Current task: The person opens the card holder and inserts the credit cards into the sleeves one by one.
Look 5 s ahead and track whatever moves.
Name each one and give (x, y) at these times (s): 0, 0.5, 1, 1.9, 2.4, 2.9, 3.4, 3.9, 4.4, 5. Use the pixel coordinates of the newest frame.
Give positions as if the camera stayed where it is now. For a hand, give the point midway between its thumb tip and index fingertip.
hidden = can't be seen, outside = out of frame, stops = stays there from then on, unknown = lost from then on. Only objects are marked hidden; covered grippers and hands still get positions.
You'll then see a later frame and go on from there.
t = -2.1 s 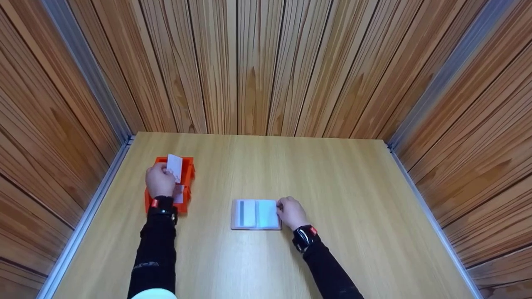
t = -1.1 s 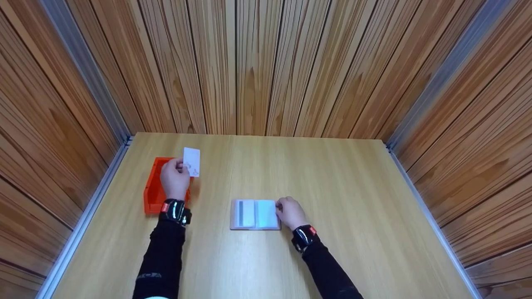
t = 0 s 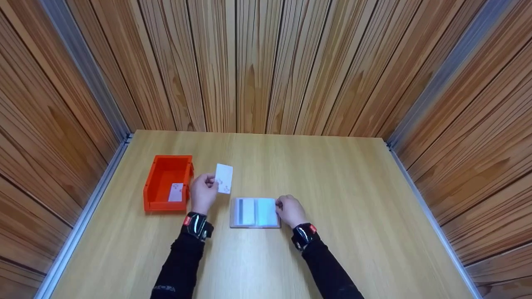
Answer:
white printed credit card: (224, 179) (233, 186) (238, 191) (251, 197) (254, 198) (256, 199) (256, 200) (259, 198) (262, 204) (262, 204)
left hand: (220, 180) (228, 188) (234, 192) (247, 198) (251, 200) (252, 201) (252, 202) (242, 200) (237, 203) (236, 207)
right hand: (280, 207) (280, 207) (279, 205) (266, 195) (265, 196) (266, 196) (266, 196) (270, 195) (273, 200) (273, 201)

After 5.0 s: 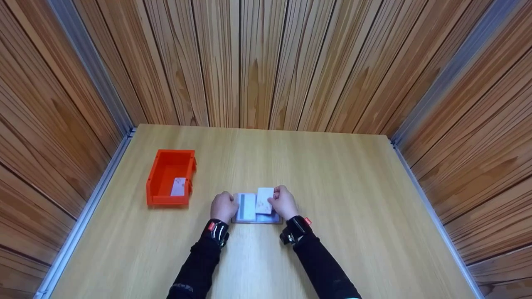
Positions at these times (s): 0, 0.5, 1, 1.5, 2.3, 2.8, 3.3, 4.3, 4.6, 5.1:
white printed credit card: (264, 200) (264, 200) (260, 203) (257, 206) (255, 206) (252, 206) (247, 207) stops
right hand: (276, 196) (275, 197) (271, 199) (268, 202) (265, 202) (263, 203) (261, 203) (260, 203) (261, 203) (267, 201)

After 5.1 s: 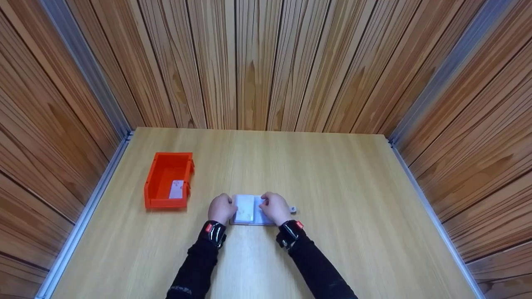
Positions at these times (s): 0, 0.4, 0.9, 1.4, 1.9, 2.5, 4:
left hand: (237, 206) (237, 207) (237, 206) (237, 206) (237, 206) (237, 206) (216, 184)
right hand: (265, 203) (275, 200) (283, 200) (286, 202) (287, 206) stops

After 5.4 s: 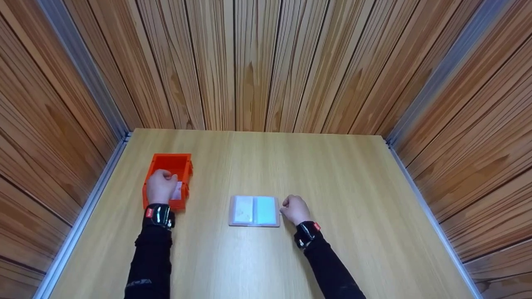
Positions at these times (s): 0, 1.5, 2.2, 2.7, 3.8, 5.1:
left hand: (176, 176) (178, 188) (179, 191) (179, 189) (179, 190) (175, 184)

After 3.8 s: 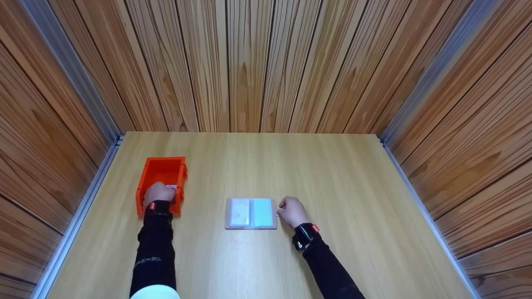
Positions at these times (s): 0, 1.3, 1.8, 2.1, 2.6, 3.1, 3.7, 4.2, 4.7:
white printed credit card: (171, 189) (170, 192) (168, 186) (166, 178) (165, 168) (180, 163) (203, 169) (222, 183) (235, 199)
left hand: (174, 194) (170, 188) (164, 180) (162, 172) (161, 162) (175, 158) (198, 164) (217, 178) (230, 193)

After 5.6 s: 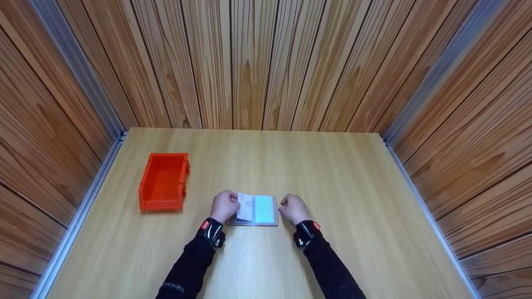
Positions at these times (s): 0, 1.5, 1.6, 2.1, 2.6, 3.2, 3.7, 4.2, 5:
white printed credit card: (244, 207) (251, 208) (252, 208) (253, 208) (257, 208) (260, 208) stops
left hand: (241, 202) (247, 204) (247, 205) (248, 205) (252, 204) (256, 205) stops

